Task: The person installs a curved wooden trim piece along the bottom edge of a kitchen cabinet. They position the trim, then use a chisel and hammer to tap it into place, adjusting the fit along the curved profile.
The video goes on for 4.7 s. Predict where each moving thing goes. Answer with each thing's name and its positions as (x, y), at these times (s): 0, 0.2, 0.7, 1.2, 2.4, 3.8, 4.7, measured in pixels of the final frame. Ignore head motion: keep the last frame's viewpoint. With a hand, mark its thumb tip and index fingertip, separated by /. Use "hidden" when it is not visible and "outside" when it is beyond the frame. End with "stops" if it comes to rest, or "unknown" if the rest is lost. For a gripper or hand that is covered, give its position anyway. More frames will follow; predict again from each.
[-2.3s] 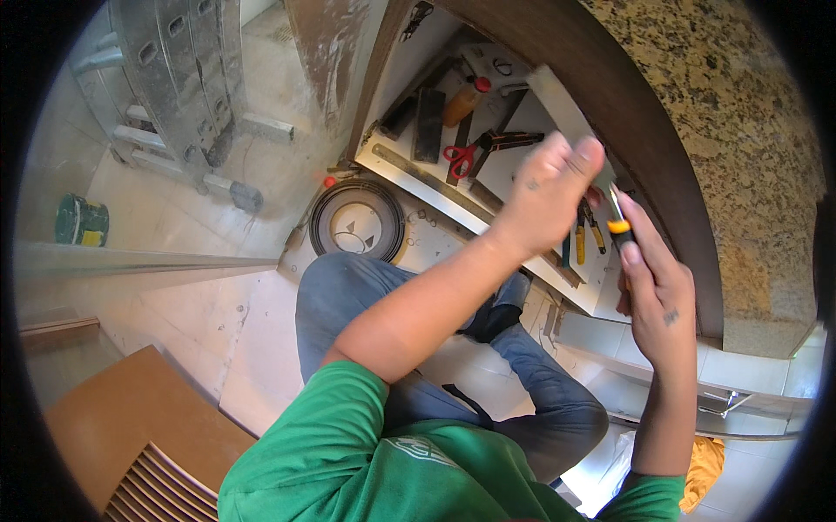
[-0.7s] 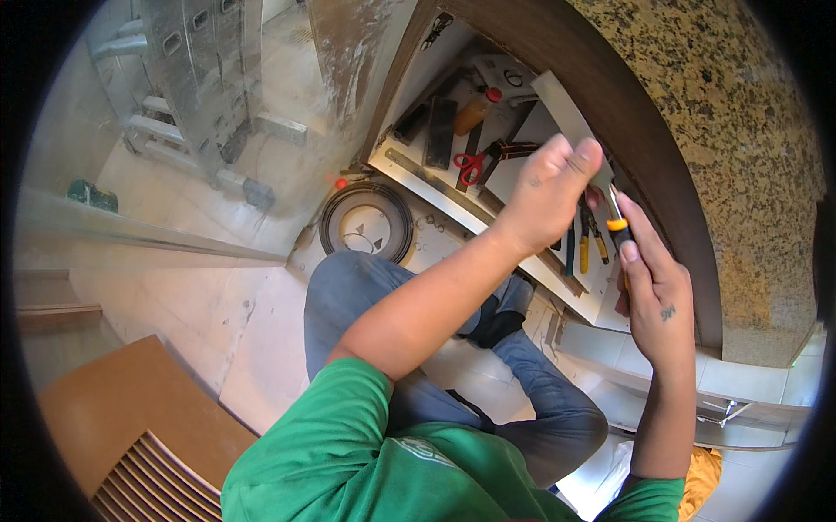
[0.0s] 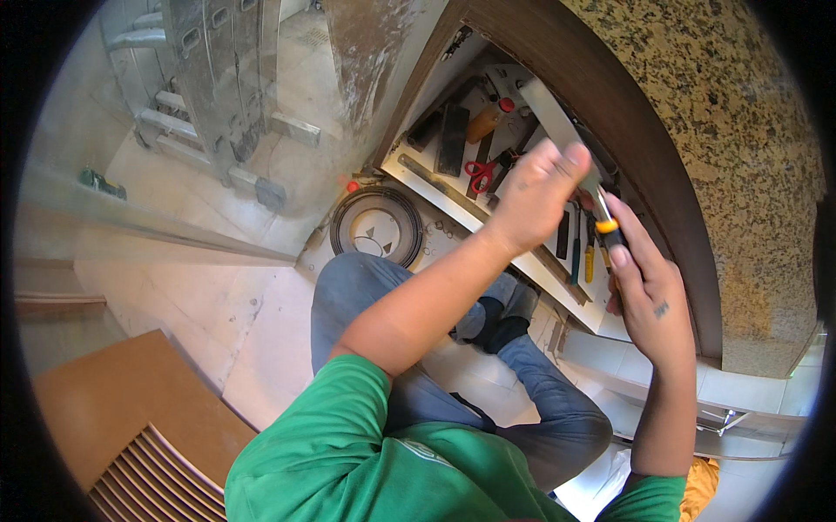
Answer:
flat metal file with black and yellow handle: (592, 179) (619, 239) (611, 307) (608, 350) (589, 404) (577, 406) (571, 405)
left hand: (577, 148)/(585, 168) (571, 139)/(572, 159) (469, 42)/(461, 48) (491, 89)/(502, 61) (618, 239)/(624, 211) (584, 166)/(590, 141) (485, 84)/(482, 38)
right hand: (610, 256)/(610, 201) (622, 314)/(634, 258) (602, 367)/(620, 327) (595, 405)/(612, 369) (568, 446)/(585, 419) (556, 448)/(571, 421) (551, 446)/(566, 420)

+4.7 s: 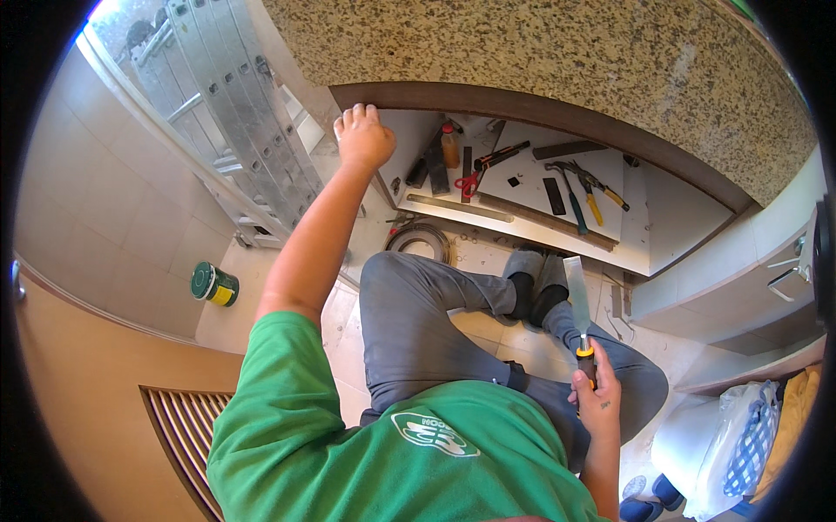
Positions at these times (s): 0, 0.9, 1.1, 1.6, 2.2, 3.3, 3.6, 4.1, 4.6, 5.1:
flat metal file with black and yellow handle: (581, 320) (590, 336) (590, 333) (599, 337) (607, 340) (617, 350) (622, 353) (615, 331) (584, 307) (567, 290)
left hand: (381, 128)/(369, 108) (556, 158)/(556, 135) (579, 165)/(584, 143) (591, 182)/(605, 162) (636, 193)/(639, 167) (665, 222)/(685, 210) (636, 192)/(651, 164) (406, 158)/(400, 154) (465, 130)/(478, 125) (487, 113)/(493, 108)
right hand: (575, 372)/(590, 342) (579, 382)/(594, 355) (580, 381)/(595, 354) (588, 384)/(601, 359) (590, 388)/(603, 363) (596, 396)/(609, 373) (599, 398)/(611, 377) (590, 386)/(592, 376) (566, 367)/(576, 345) (553, 344)/(562, 332)

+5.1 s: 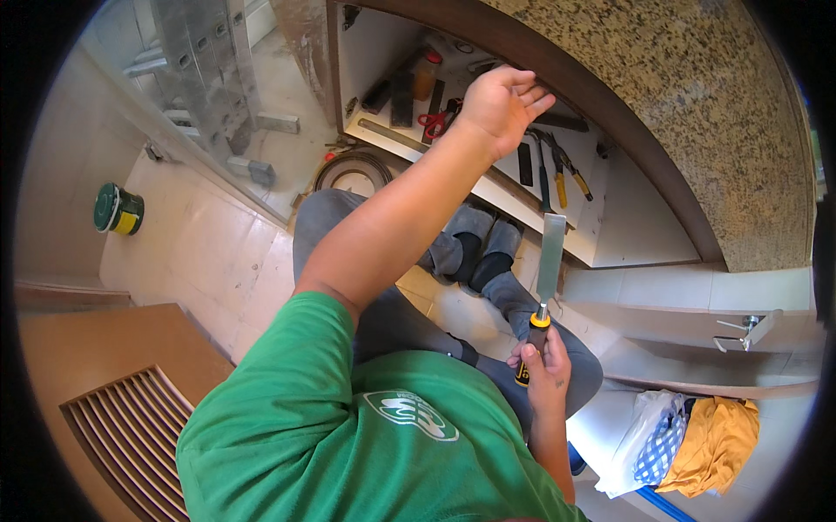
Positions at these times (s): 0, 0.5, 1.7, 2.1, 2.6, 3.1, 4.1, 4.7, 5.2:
flat metal file with black and yellow handle: (546, 287) (566, 241) (506, 95) (503, 91) (512, 95) (506, 84) (480, 76) (462, 65) (462, 73)
left hand: (531, 73)/(537, 69) (427, 47)/(447, 55) (520, 92)/(513, 85) (517, 91)/(516, 90) (530, 94)/(530, 98) (520, 82)/(519, 89) (505, 76)/(508, 83) (481, 62)/(483, 71) (470, 61)/(462, 59)
right hand: (528, 344)/(529, 326) (543, 307)/(554, 281) (534, 154)/(540, 131) (539, 151)/(544, 129) (553, 152)/(555, 129) (548, 140)/(550, 118) (533, 130)/(533, 110) (520, 125)/(518, 108) (510, 125)/(510, 110)

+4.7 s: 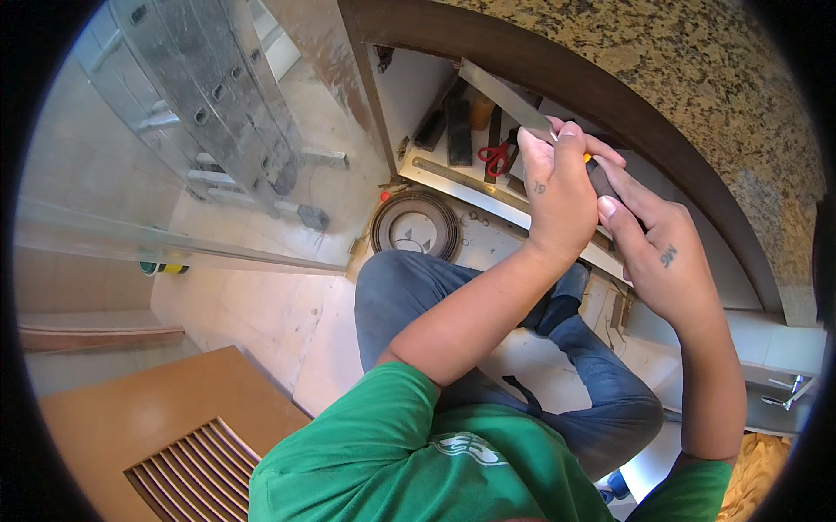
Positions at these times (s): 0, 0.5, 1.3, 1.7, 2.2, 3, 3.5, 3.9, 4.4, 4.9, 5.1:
flat metal file with black and yellow handle: (542, 127) (542, 137) (535, 119) (520, 112) (528, 116) (515, 102) (508, 99) (502, 98) (491, 93) (486, 89) (493, 96)
left hand: (566, 124)/(566, 131) (552, 121)/(538, 113) (533, 84)/(521, 87) (517, 79)/(502, 83) (521, 75)/(508, 91) (511, 68)/(517, 89) (504, 70)/(510, 88) (491, 69)/(498, 85) (480, 63)/(486, 76) (475, 62)/(478, 77) (486, 64)/(488, 88)
right hand: (615, 216)/(608, 183) (604, 217)/(599, 185) (594, 195)/(589, 165) (588, 194)/(581, 161) (585, 189)/(582, 162) (583, 179)/(577, 147) (573, 173)/(568, 142) (568, 173)/(566, 140) (560, 166)/(552, 130) (546, 159)/(544, 132) (557, 174)/(554, 144)

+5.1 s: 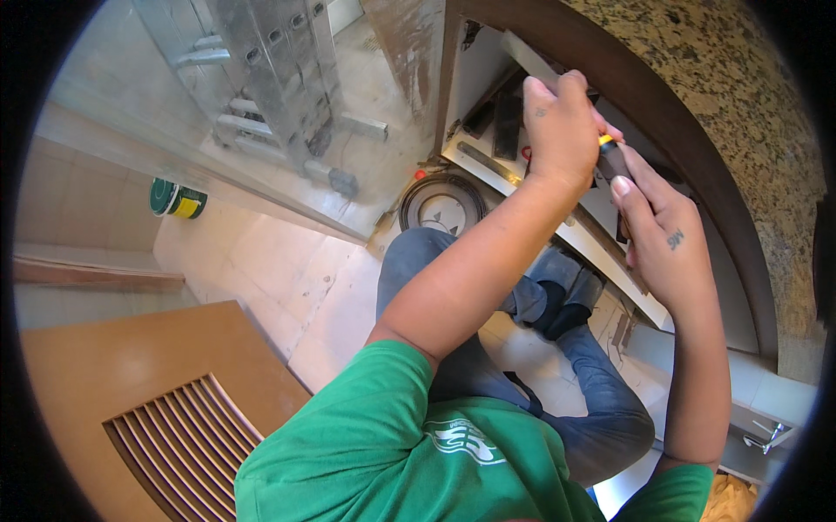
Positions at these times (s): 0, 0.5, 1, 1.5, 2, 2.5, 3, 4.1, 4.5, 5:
flat metal file with black and yellow handle: (575, 100) (590, 111) (576, 99) (572, 97) (570, 96) (571, 102) (560, 92) (567, 90) (544, 78) (551, 81)
left hand: (573, 69)/(567, 91) (584, 79)/(579, 97) (570, 67)/(567, 85) (548, 53)/(567, 80) (517, 50)/(561, 69) (524, 60)/(565, 86) (510, 55)/(557, 80) (512, 45)/(557, 69) (492, 39)/(537, 63) (487, 35)/(531, 57)
right hand: (623, 186)/(619, 158) (631, 195)/(630, 172) (624, 176)/(618, 147) (616, 171)/(610, 141) (616, 173)/(613, 150) (614, 187)/(609, 157) (607, 180)/(601, 145) (608, 165)/(608, 149) (593, 155)/(588, 127) (594, 161)/(591, 142)

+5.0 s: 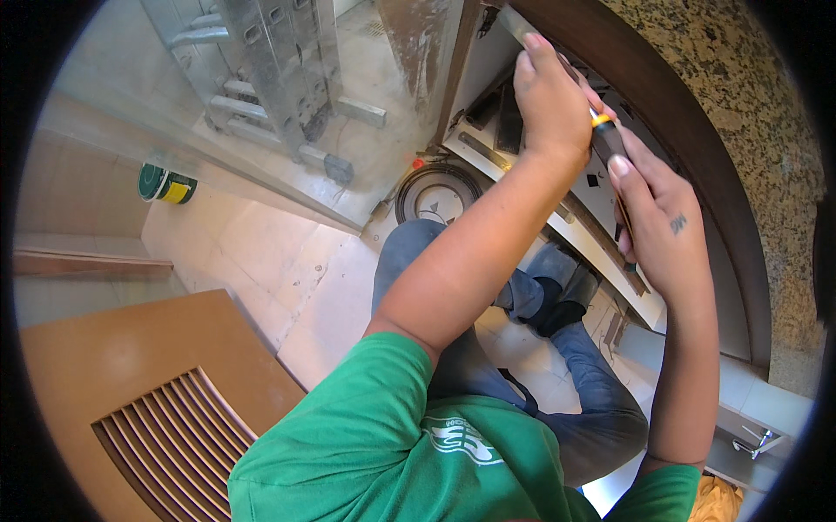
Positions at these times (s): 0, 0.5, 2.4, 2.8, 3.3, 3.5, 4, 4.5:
flat metal file with black and yellow handle: (572, 77) (561, 72) (598, 310) (543, 252) (550, 260) stops
claw hammer with teal handle: hidden hidden (637, 227) (637, 227) (634, 225) (650, 221) (596, 179) (560, 120)
left hand: (509, 24)/(551, 51) (510, 25)/(551, 54) (566, 332)/(559, 330) (551, 285)/(542, 292) (553, 289)/(538, 296) (554, 286)/(539, 298) (554, 288)/(539, 294) (553, 286)/(537, 291)
right hand: (612, 163)/(607, 142) (612, 153)/(604, 120) (578, 360)/(570, 352) (604, 280)/(598, 279) (633, 245)/(635, 244) (647, 237)/(645, 242) (607, 221)/(593, 197) (579, 168)/(562, 138)

